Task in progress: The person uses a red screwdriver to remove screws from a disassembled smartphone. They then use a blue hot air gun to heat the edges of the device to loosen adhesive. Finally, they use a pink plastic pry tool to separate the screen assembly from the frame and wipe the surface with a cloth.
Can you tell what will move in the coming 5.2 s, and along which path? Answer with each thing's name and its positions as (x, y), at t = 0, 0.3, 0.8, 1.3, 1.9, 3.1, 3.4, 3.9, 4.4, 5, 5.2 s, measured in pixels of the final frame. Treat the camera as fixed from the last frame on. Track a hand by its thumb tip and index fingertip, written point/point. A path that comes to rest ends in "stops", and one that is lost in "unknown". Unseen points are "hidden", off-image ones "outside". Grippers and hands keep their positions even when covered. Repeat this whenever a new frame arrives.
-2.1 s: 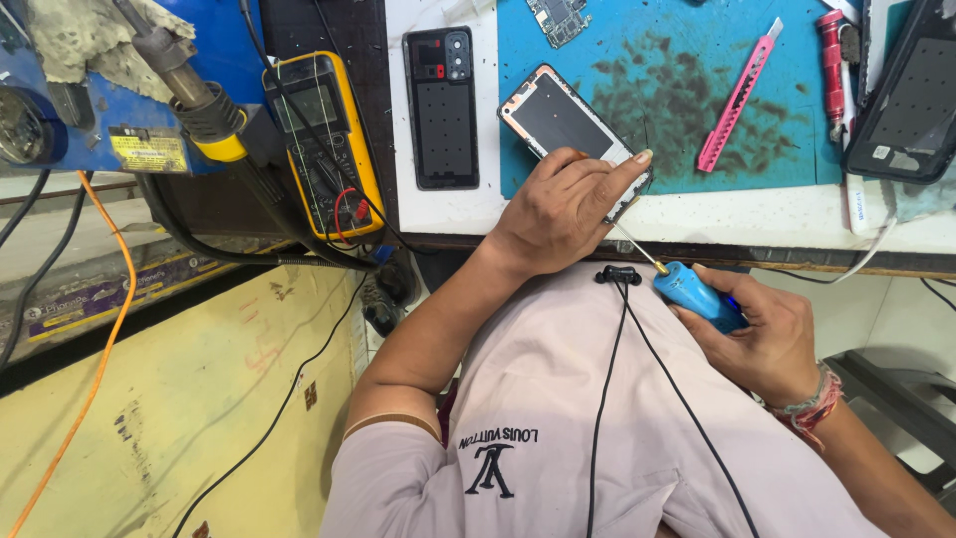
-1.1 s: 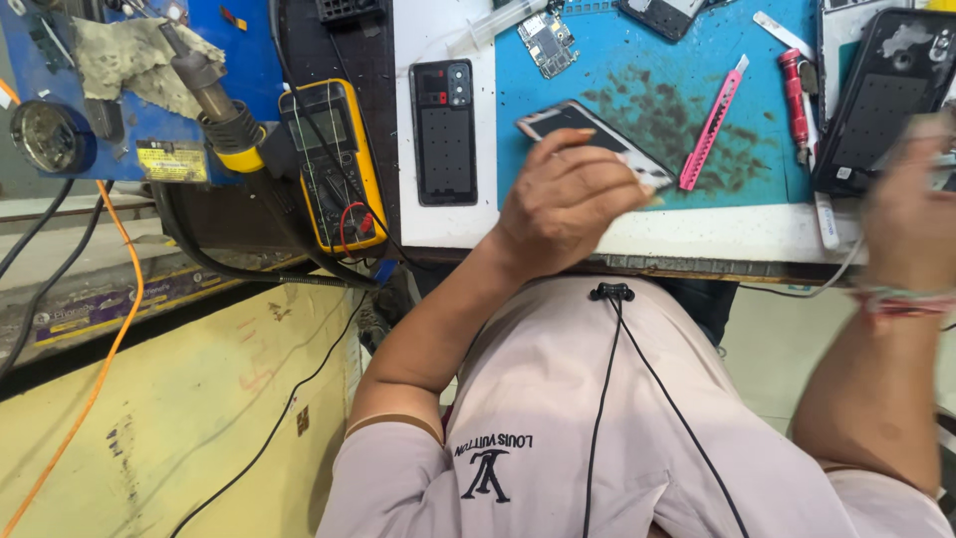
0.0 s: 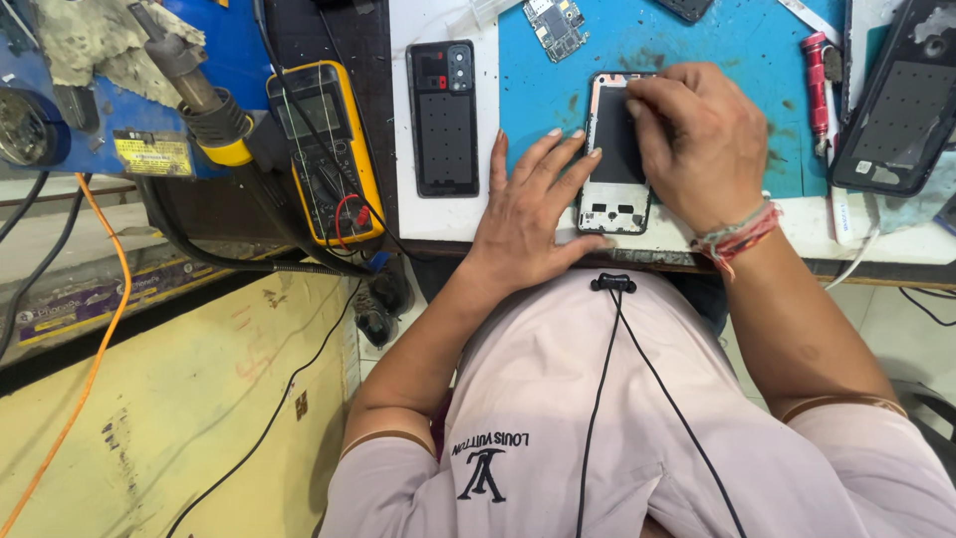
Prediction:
left hand: (607, 249)/(594, 155) (617, 238)/(577, 141) stops
right hand: (644, 107)/(638, 96) (620, 91)/(613, 83) (618, 91)/(611, 84) (613, 102)/(607, 92) (601, 163)/(593, 146) (619, 120)/(617, 113) (614, 82)/(609, 75) (619, 84)/(604, 76) (612, 133)/(596, 125) (605, 227)/(584, 208) (613, 238)/(580, 224)

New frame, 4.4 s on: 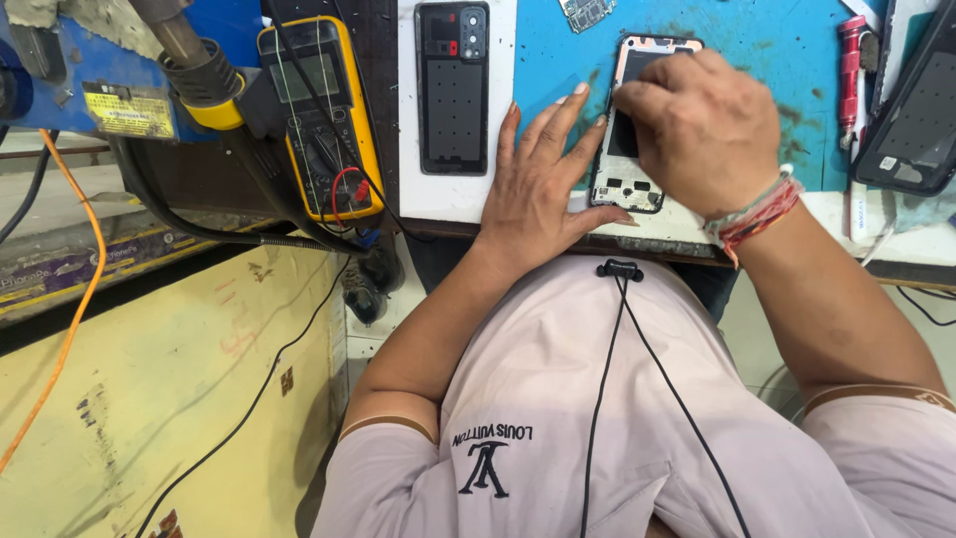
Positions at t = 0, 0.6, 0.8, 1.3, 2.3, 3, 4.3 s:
smartphone frame with black and silver panel: (644, 123) (648, 121) (652, 120) (654, 123) (711, 112) (693, 113) (679, 121)
pink utility knife: hidden hidden hidden (696, 166) (797, 231) hidden hidden
left hand: (628, 228)/(605, 123) (624, 222)/(604, 123) (628, 224)/(605, 124) (641, 228)/(604, 116) (618, 140)/(663, 111) (628, 188)/(582, 100) (614, 162)/(595, 93)
right hand: (642, 110)/(626, 101) (627, 211)/(606, 191) (635, 224)/(601, 208) (668, 168)/(669, 151) (835, 147)/(823, 164) (677, 125)/(673, 113) (634, 96)/(620, 84)

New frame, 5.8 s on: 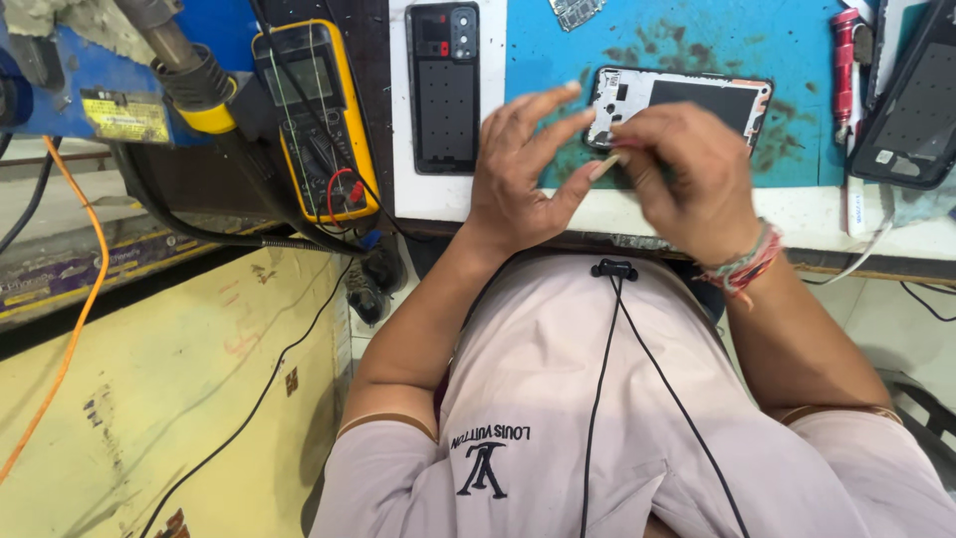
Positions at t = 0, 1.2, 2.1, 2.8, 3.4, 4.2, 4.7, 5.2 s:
left hand: (604, 167)/(592, 118) (608, 165)/(585, 100) (606, 163)/(588, 100) (604, 165)/(587, 100) (603, 163)/(586, 98) (598, 161)/(587, 101) (602, 159)/(594, 103) (614, 153)/(589, 85)
right hand: (624, 146)/(624, 136) (625, 88)/(616, 79) (617, 96)/(608, 86) (609, 127)/(606, 117) (615, 117)/(608, 108) (606, 139)/(597, 128) (615, 146)/(602, 136) (650, 149)/(693, 86)

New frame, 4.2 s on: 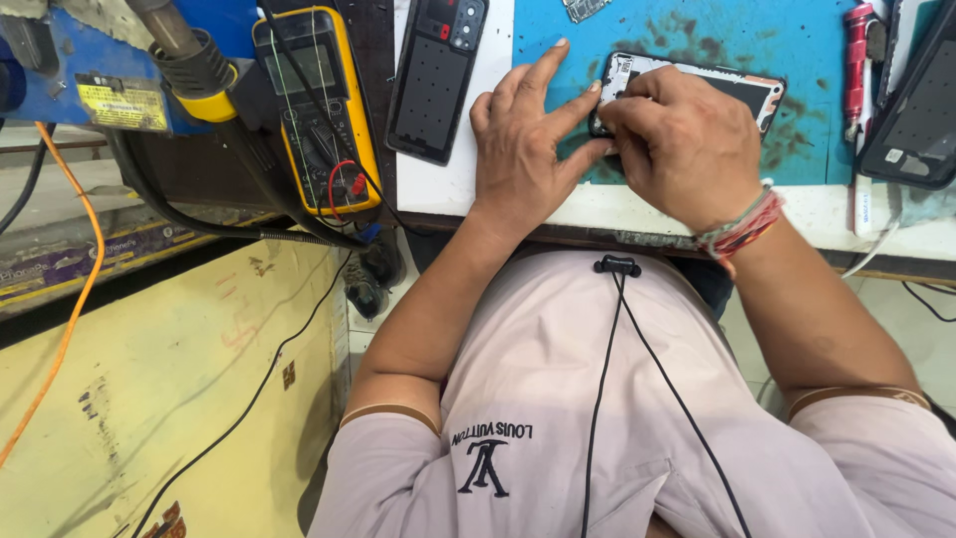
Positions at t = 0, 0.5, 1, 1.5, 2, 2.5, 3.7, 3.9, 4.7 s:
pink utility knife: hidden hidden (719, 100) (747, 124) (715, 29) hidden hidden hidden hidden
left hand: (608, 153)/(599, 91) (612, 151)/(606, 92) (626, 145)/(601, 74) (656, 223)/(627, 90) (655, 210)/(630, 85) (654, 208)/(635, 82) (654, 203)/(640, 84) stops
right hand: (618, 131)/(609, 119) (627, 139)/(614, 128) (664, 142)/(712, 76) (690, 110)/(741, 99) (715, 41)/(704, 15) (707, 43)/(689, 20) (704, 42)/(686, 26) (700, 45)/(684, 31) (669, 109)/(660, 99)

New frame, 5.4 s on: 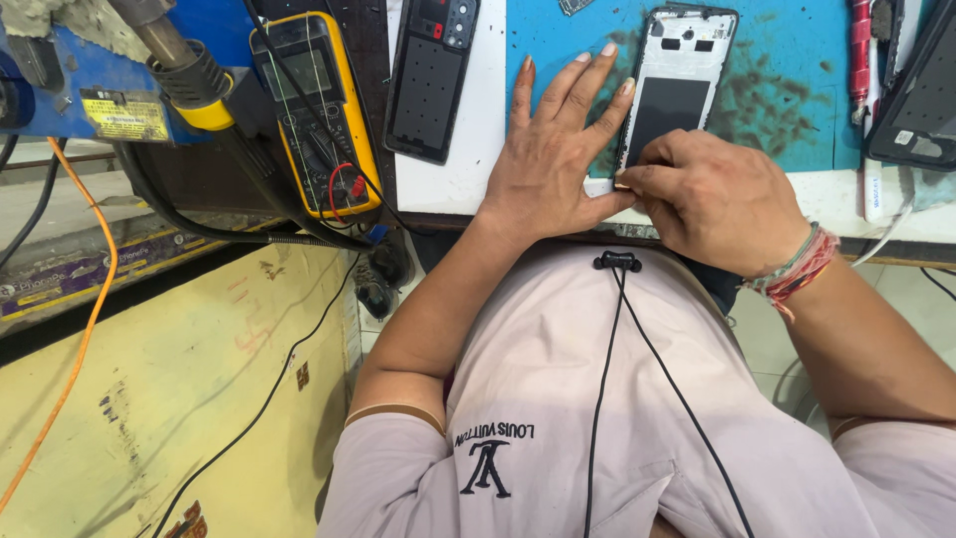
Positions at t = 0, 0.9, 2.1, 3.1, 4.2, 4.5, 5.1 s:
left hand: (638, 203)/(629, 87) (679, 199)/(651, 92) (619, 166)/(577, 82) (613, 160)/(581, 85) (604, 157)/(582, 83) (603, 159)/(583, 83) (605, 158)/(592, 87)
right hand: (641, 199)/(625, 182) (696, 179)/(718, 132) (622, 85)/(615, 76) (607, 109)/(605, 102) (607, 130)/(608, 122) (604, 133)/(600, 124) (606, 124)/(605, 115)

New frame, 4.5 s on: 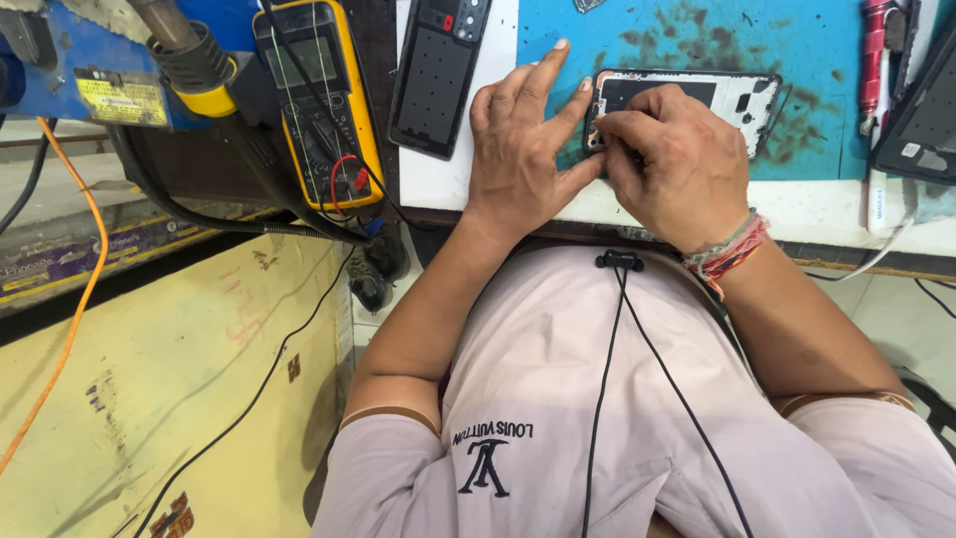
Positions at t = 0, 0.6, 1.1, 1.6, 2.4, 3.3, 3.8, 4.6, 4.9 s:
left hand: (605, 163)/(586, 87) (606, 162)/(596, 91) (606, 160)/(594, 88) (607, 158)/(594, 91) (607, 166)/(596, 96) (610, 157)/(599, 90) (609, 160)/(600, 91) (618, 162)/(600, 96) (618, 152)/(577, 124)
right hand: (607, 138)/(603, 129) (609, 129)/(608, 120) (617, 128)/(616, 119) (606, 137)/(604, 125) (613, 145)/(603, 133) (621, 129)/(616, 119) (624, 129)/(616, 117) (634, 148)/(615, 141) (751, 93)/(736, 79)

